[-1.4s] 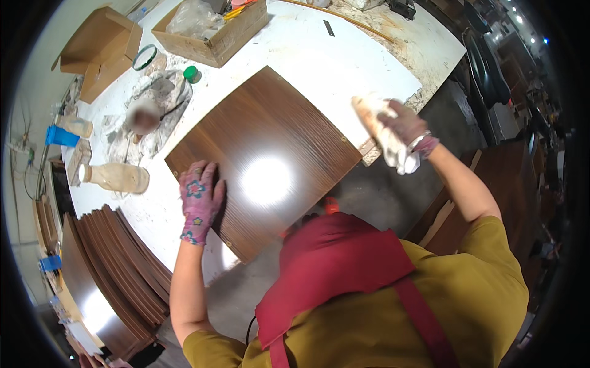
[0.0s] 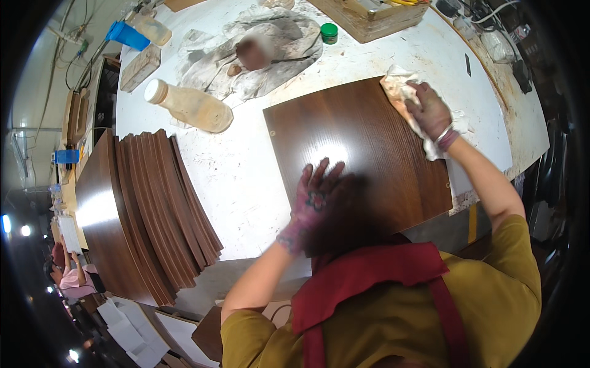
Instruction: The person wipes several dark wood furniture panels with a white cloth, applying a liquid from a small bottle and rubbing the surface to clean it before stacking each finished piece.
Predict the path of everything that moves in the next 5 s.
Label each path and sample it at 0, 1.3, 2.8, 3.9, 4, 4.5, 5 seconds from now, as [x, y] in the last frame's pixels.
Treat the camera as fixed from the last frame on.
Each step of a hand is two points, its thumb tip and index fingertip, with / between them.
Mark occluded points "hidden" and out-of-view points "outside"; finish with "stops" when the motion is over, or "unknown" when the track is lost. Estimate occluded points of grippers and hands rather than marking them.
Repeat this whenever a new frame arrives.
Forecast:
stained white cloth: [406, 99] [433, 89] [359, 182] [181, 212] [192, 237] [456, 208] [482, 168]
dark wood panel: [106, 216] [106, 216] [106, 216] [132, 231] [141, 246] [330, 216] [349, 163]
left hand: [345, 198]/[351, 179] [343, 205]/[350, 184] [168, 283]/[165, 275] [126, 298]/[131, 291] [138, 319]/[133, 308] [216, 279]/[223, 258] [280, 195]/[287, 184]
right hand: [409, 100]/[408, 86] [431, 80]/[438, 72] [361, 179]/[351, 158] [153, 205]/[149, 205] [175, 244]/[169, 241] [466, 192]/[452, 156] [481, 174]/[487, 138]

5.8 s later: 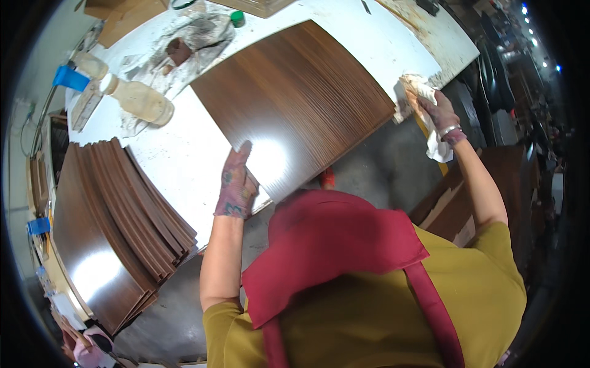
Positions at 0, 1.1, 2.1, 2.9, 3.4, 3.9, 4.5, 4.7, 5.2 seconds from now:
stained white cloth: [420, 109] [276, 88] [368, 72] [431, 32] [420, 33] [285, 156] [406, 72] [378, 52] [308, 43]
dark wood panel: [290, 106] [289, 110] [310, 105] [368, 68] [294, 97] [289, 94] [304, 93] [303, 93] [302, 87]
left hand: [247, 143]/[255, 138] [253, 177]/[251, 171] [224, 176]/[218, 171] [350, 129]/[343, 99] [264, 133]/[252, 110] [235, 107]/[218, 93] [258, 59]/[241, 40] [263, 57]/[247, 48] [266, 62]/[261, 51]
right hand: [418, 96]/[421, 89] [242, 123]/[239, 111] [358, 62]/[358, 52] [415, 19]/[402, 27] [411, 22]/[402, 11] [282, 201]/[267, 190] [408, 58]/[405, 52] [380, 69]/[379, 46] [300, 51]/[294, 42]

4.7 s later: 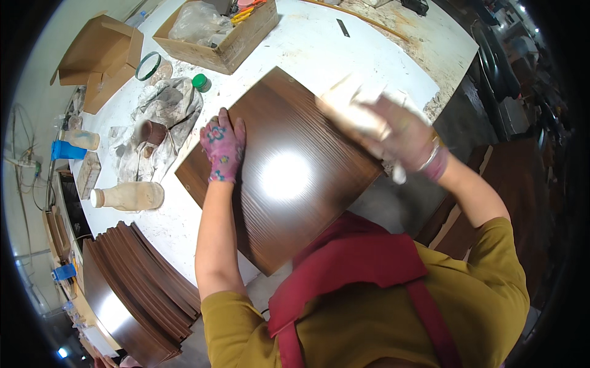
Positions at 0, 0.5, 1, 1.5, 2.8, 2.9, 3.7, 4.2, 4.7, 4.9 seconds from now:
stained white cloth: [358, 112] [283, 97] [319, 72] [317, 64] [283, 99] [290, 95] [289, 175] [285, 188] [281, 189] [337, 139]
small plastic bottle with white cap: [130, 196] [130, 196] [130, 196] [130, 196] [130, 196] [130, 196] [176, 177] [173, 184] [137, 180] [131, 192]
dark wood panel: [281, 166] [283, 166] [280, 163] [284, 161] [276, 177] [278, 174] stops
left hand: [239, 120]/[221, 111] [241, 128]/[234, 114] [238, 129]/[231, 114] [226, 142]/[222, 128] [214, 189]/[191, 185] [211, 187]/[190, 183] [194, 179]/[182, 157] [205, 177]/[206, 158] [130, 165]/[120, 162] [116, 182]/[108, 183]
right hand: [361, 137]/[359, 104] [275, 108]/[268, 98] [292, 61]/[302, 62] [298, 46]/[303, 46] [253, 117]/[249, 112] [249, 87]/[258, 81] [282, 150]/[271, 154] [275, 157]/[257, 163] [276, 174]/[256, 172] [336, 103]/[312, 105]

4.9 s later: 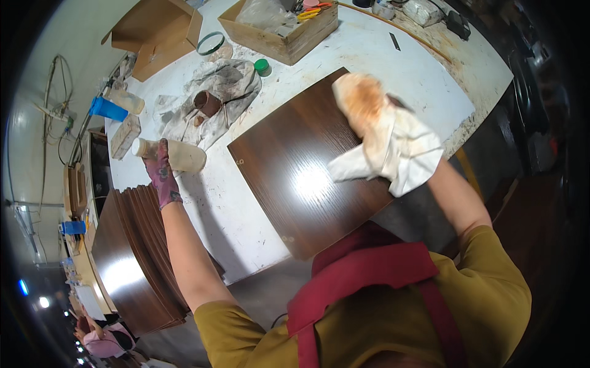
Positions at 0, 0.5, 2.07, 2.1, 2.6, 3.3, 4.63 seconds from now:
stained white cloth: [385, 136] [327, 123] [292, 136] [293, 147] [455, 134] [376, 112] [248, 231]
dark wood panel: [323, 161] [323, 161] [323, 161] [323, 161] [342, 156] [339, 146] [281, 202]
dark wood panel: [123, 267] [123, 267] [123, 267] [123, 267] [123, 267] [123, 267] [138, 265]
left hand: [161, 140]/[150, 141] [256, 141]/[242, 131] [228, 139]/[235, 124] [228, 138]/[237, 124] [299, 105]/[281, 90] [313, 107]/[298, 94] [131, 327]/[123, 328]
right hand: [388, 104]/[367, 102] [300, 110]/[296, 100] [262, 148]/[260, 140] [260, 162]/[256, 155] [451, 116]/[455, 107] [376, 119]/[370, 102] [234, 232]/[226, 225]

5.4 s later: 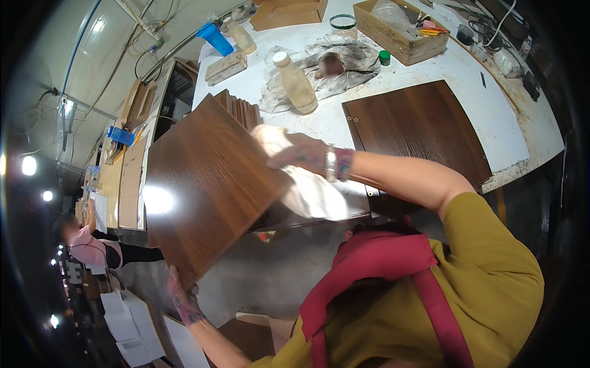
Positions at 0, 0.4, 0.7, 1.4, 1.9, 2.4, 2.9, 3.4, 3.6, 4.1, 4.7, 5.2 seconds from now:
stained white cloth: [300, 179] [466, 148] [513, 140] [476, 140] [430, 123] [377, 122] [413, 124] [458, 128] [427, 154] [435, 192] [505, 181] [490, 182]
dark wood panel: [212, 184] [334, 149] [406, 146] [409, 151] [395, 153] [406, 152] [409, 154] [405, 157] [411, 154] [422, 153] [428, 156] [425, 151]
left hand: [171, 267]/[178, 264] [252, 273]/[256, 251] [358, 205]/[357, 193] [363, 186]/[367, 181] [370, 185]/[369, 182] [367, 189]/[365, 195] [365, 189]/[363, 189] [365, 142]/[359, 134] [375, 140]/[371, 123] [375, 142]/[375, 124] [420, 106]/[416, 86] [426, 104]/[421, 86]
right hand: [283, 161]/[270, 161] [462, 157]/[442, 135] [510, 122]/[503, 116] [471, 135]/[473, 122] [395, 108]/[395, 102] [349, 129]/[348, 120] [394, 120]/[393, 109] [436, 99]/[442, 89] [412, 161]/[407, 147] [417, 204]/[417, 186] [497, 183]/[500, 165] [487, 182]/[492, 171]

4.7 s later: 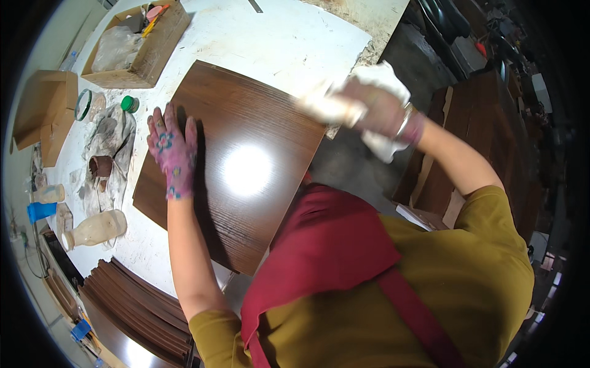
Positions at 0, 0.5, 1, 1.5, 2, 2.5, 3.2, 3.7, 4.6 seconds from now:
stained white cloth: [350, 106] [332, 118] [322, 116] [308, 150] [332, 109] [334, 116] [275, 95] [235, 112] [231, 96]
dark wood panel: [235, 166] [232, 157] [233, 161] [230, 161] [231, 160] [230, 161] [228, 149] [209, 166] [210, 177]
left hand: [185, 125]/[166, 110] [195, 109]/[176, 95] [196, 109]/[177, 97] [195, 111]/[175, 97] [196, 109]/[177, 96] [195, 112]/[176, 98] [192, 111]/[171, 99] [178, 130]/[161, 116] [242, 200]/[217, 182]
right hand: [341, 119]/[331, 92] [328, 122]/[326, 103] [318, 129]/[321, 107] [312, 163]/[310, 142] [325, 119]/[325, 94] [328, 117]/[329, 93] [271, 97]/[257, 89] [234, 121]/[218, 113] [202, 100]/[199, 84]

